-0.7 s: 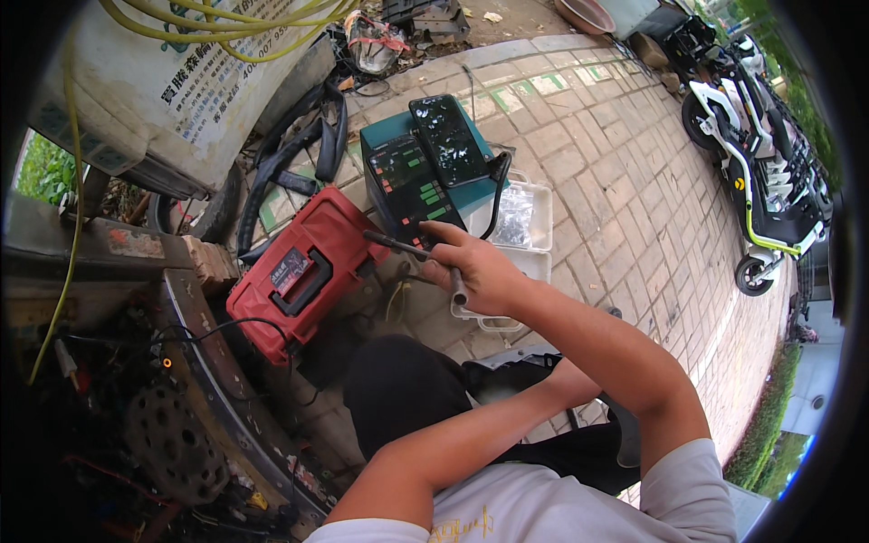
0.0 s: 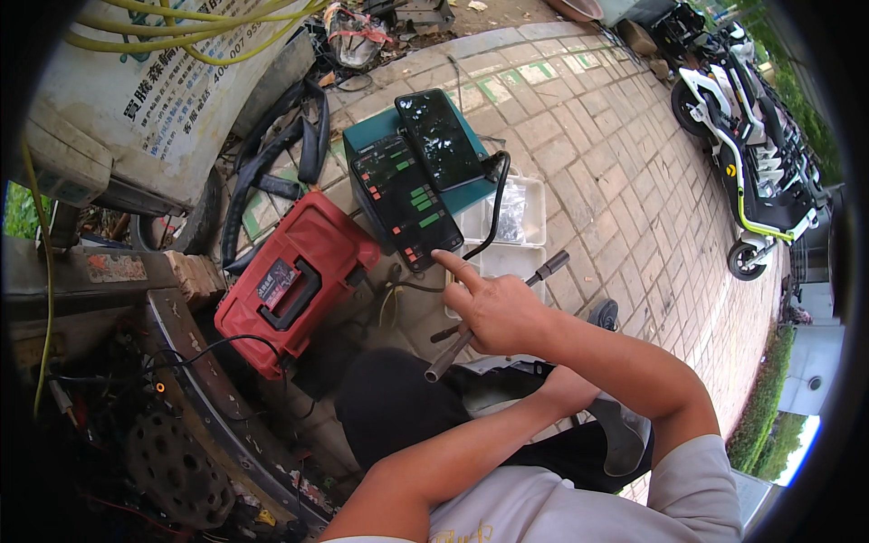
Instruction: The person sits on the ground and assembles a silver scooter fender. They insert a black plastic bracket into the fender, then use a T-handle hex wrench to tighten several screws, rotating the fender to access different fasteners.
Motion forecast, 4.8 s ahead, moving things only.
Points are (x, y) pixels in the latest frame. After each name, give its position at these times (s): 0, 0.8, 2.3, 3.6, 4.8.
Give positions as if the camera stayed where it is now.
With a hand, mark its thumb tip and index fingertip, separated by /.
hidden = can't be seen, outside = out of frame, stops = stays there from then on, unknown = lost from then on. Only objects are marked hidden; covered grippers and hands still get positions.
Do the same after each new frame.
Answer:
T-handle socket wrench: (492, 314) (490, 310) (491, 301) (488, 303) (494, 294)
silver scooter fender: (565, 383) (564, 383) (564, 374) (556, 377) (561, 364)
left hand: (615, 371)/(617, 355) (618, 364)/(618, 354) (608, 353)/(607, 335) (598, 370)/(603, 351) (586, 357)/(596, 341)

